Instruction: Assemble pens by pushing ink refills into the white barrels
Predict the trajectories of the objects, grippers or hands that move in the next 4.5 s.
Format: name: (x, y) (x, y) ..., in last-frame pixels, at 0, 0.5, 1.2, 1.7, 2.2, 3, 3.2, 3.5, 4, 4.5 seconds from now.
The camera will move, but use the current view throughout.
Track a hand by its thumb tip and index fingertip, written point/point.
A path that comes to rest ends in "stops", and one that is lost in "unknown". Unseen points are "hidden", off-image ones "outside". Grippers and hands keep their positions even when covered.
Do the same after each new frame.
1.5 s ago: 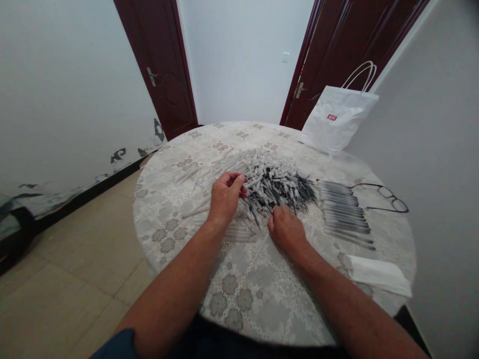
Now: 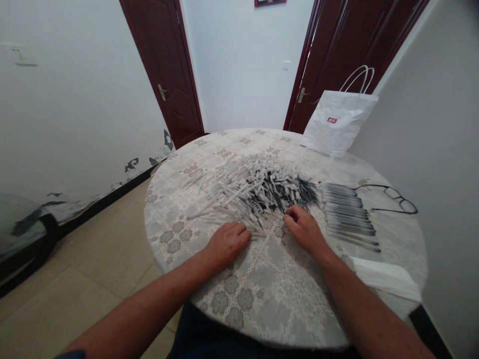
black ink refill: hidden hidden (286, 207) (283, 216) (285, 218) (299, 221) (298, 222) (297, 222) (292, 208) (293, 203)
left hand: (249, 242)/(246, 241) (271, 232)/(271, 233) (274, 204)/(275, 205) (282, 216)/(276, 224) (282, 231)/(275, 235) (266, 253)/(271, 249) (265, 249)/(269, 246) (252, 211)/(253, 209) (259, 203)/(261, 206) (267, 211)/(273, 207)
right hand: (287, 217)/(286, 220) (292, 213)/(290, 216) (288, 213)/(287, 216) (285, 214)/(285, 218) (291, 210)/(289, 211) (309, 201)/(310, 205) (309, 202)/(310, 205) (307, 202)/(308, 205) (309, 202)/(310, 203) (315, 200)/(316, 201)

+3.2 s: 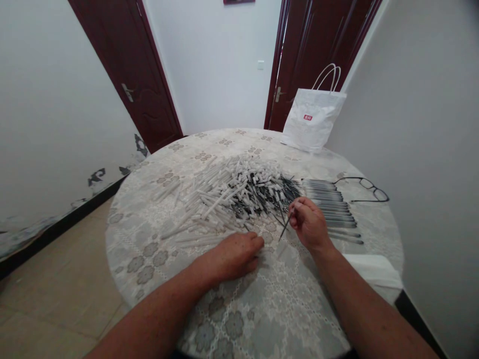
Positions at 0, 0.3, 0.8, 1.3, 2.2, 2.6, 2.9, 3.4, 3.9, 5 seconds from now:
white pen barrel: hidden hidden (240, 207) (248, 214) (259, 221) (251, 213) (252, 219) (240, 203) (231, 199) (228, 203)
black ink refill: (285, 226) (284, 227) (278, 213) (279, 206) hidden hidden hidden hidden hidden hidden
left hand: (254, 261)/(257, 257) (237, 220)/(237, 218) (242, 211)/(246, 213) (253, 220)/(259, 214) (255, 222)/(263, 213) (251, 209)/(259, 210) (255, 214)/(261, 222) (236, 199)/(243, 201) (229, 196)/(236, 198) (233, 197)/(240, 201)
right hand: (294, 204)/(295, 206) (292, 205)/(294, 207) (294, 204)/(295, 205) (300, 201)/(301, 203) (279, 213)/(278, 217) (270, 221)/(269, 228) (264, 235)/(266, 237) (278, 213)/(274, 210) (270, 219)/(264, 213) (265, 210)/(264, 208)

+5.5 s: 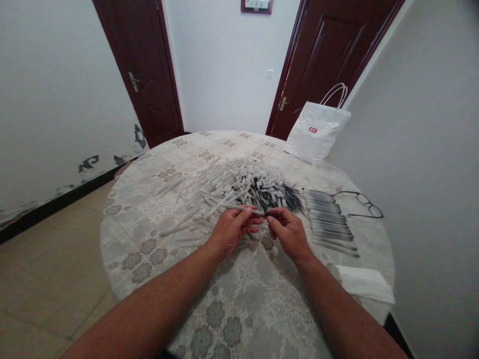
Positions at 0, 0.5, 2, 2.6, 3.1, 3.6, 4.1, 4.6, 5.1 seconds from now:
white pen barrel: (245, 209) (247, 210) (247, 213) (247, 212) (246, 212) (248, 212) (251, 211) (257, 210) (292, 189)
left hand: (253, 209)/(257, 210) (254, 210)/(258, 211) (257, 213)/(260, 215) (257, 212)/(260, 214) (257, 212)/(261, 215) (258, 214)/(261, 216) (255, 211)/(255, 211) (266, 213)/(266, 218) (265, 227)/(264, 228)
right hand: (267, 218)/(268, 215) (267, 219)/(265, 215) (273, 217)/(268, 228) (270, 220)/(268, 222) (268, 221)/(266, 222) (272, 218)/(271, 231) (275, 212)/(271, 229) (281, 214)/(278, 216) (313, 197)/(307, 202)

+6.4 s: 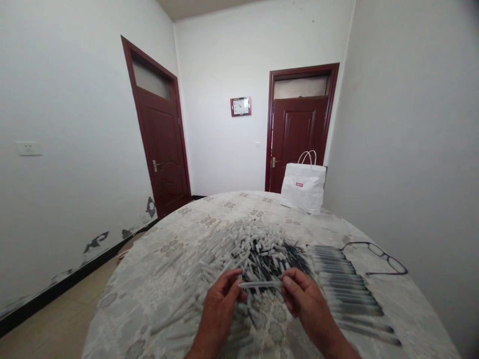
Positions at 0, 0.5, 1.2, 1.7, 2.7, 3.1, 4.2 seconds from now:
white pen barrel: (260, 284) (258, 281) (257, 283) (251, 284) (251, 291) (263, 296) (354, 319)
left hand: (242, 280)/(242, 272) (240, 280)/(235, 278) (237, 277)/(230, 277) (238, 276)/(235, 274) (239, 274)/(241, 273) (254, 287)/(253, 283) (250, 290)/(250, 288)
right hand: (284, 278)/(281, 283) (281, 278)/(280, 286) (278, 283)/(277, 286) (274, 297)/(267, 291) (270, 297)/(274, 306) (268, 304)/(266, 305) (365, 316)/(358, 314)

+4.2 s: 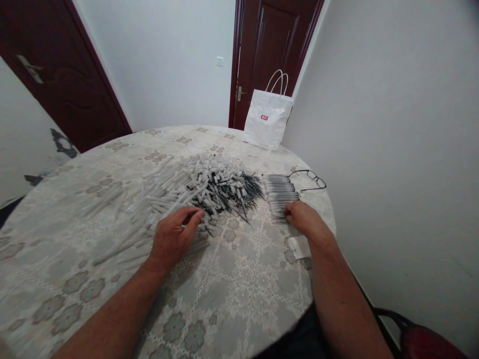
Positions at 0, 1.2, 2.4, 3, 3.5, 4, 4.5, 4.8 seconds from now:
white pen barrel: (284, 219) (292, 227) stops
white pen barrel: hidden (199, 249) (217, 207) (190, 212) (190, 213) (198, 212) (199, 212) (205, 216)
black ink refill: hidden hidden hidden hidden (243, 209) (250, 214) (246, 216) (239, 219)
left hand: (201, 216)/(202, 214) (195, 213)/(199, 212) (201, 212)/(203, 207) (199, 210)/(203, 212) (200, 209)/(203, 211) (201, 210)/(204, 211) (201, 211)/(204, 210) (207, 216)/(213, 214)
right hand: (291, 217)/(286, 217) (211, 250)/(206, 245) (233, 217)/(233, 215) (241, 218)/(239, 215) (242, 216)/(243, 218) (240, 215)/(243, 213) (236, 218)/(239, 215) (234, 222)/(235, 218)

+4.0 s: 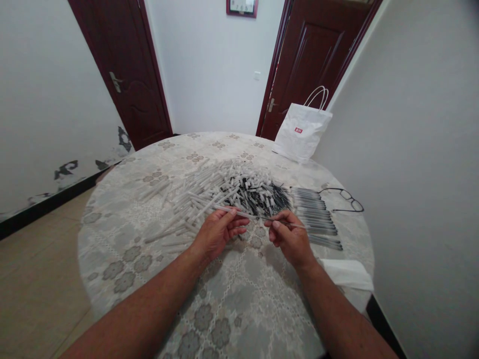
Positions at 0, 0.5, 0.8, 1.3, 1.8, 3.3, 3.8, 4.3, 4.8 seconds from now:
white pen barrel: (234, 212) (235, 213) (241, 217) (244, 220) (247, 222) (221, 205) stops
black ink refill: (283, 223) (279, 225) (270, 226) hidden hidden hidden hidden hidden hidden
left hand: (238, 211)/(239, 212) (238, 212)/(240, 212) (244, 217)/(247, 216) (247, 221)/(250, 218) (249, 223)/(255, 223) (223, 202)/(225, 205) (221, 201)/(223, 205) (222, 201)/(224, 205) (225, 204)/(227, 206)
right hand: (274, 223)/(275, 221) (269, 225)/(271, 223) (267, 228)/(266, 225) (275, 218)/(273, 210) (271, 225)/(261, 209) (260, 227)/(257, 216) (265, 224)/(259, 217) (261, 221)/(257, 219) (262, 222)/(260, 221)

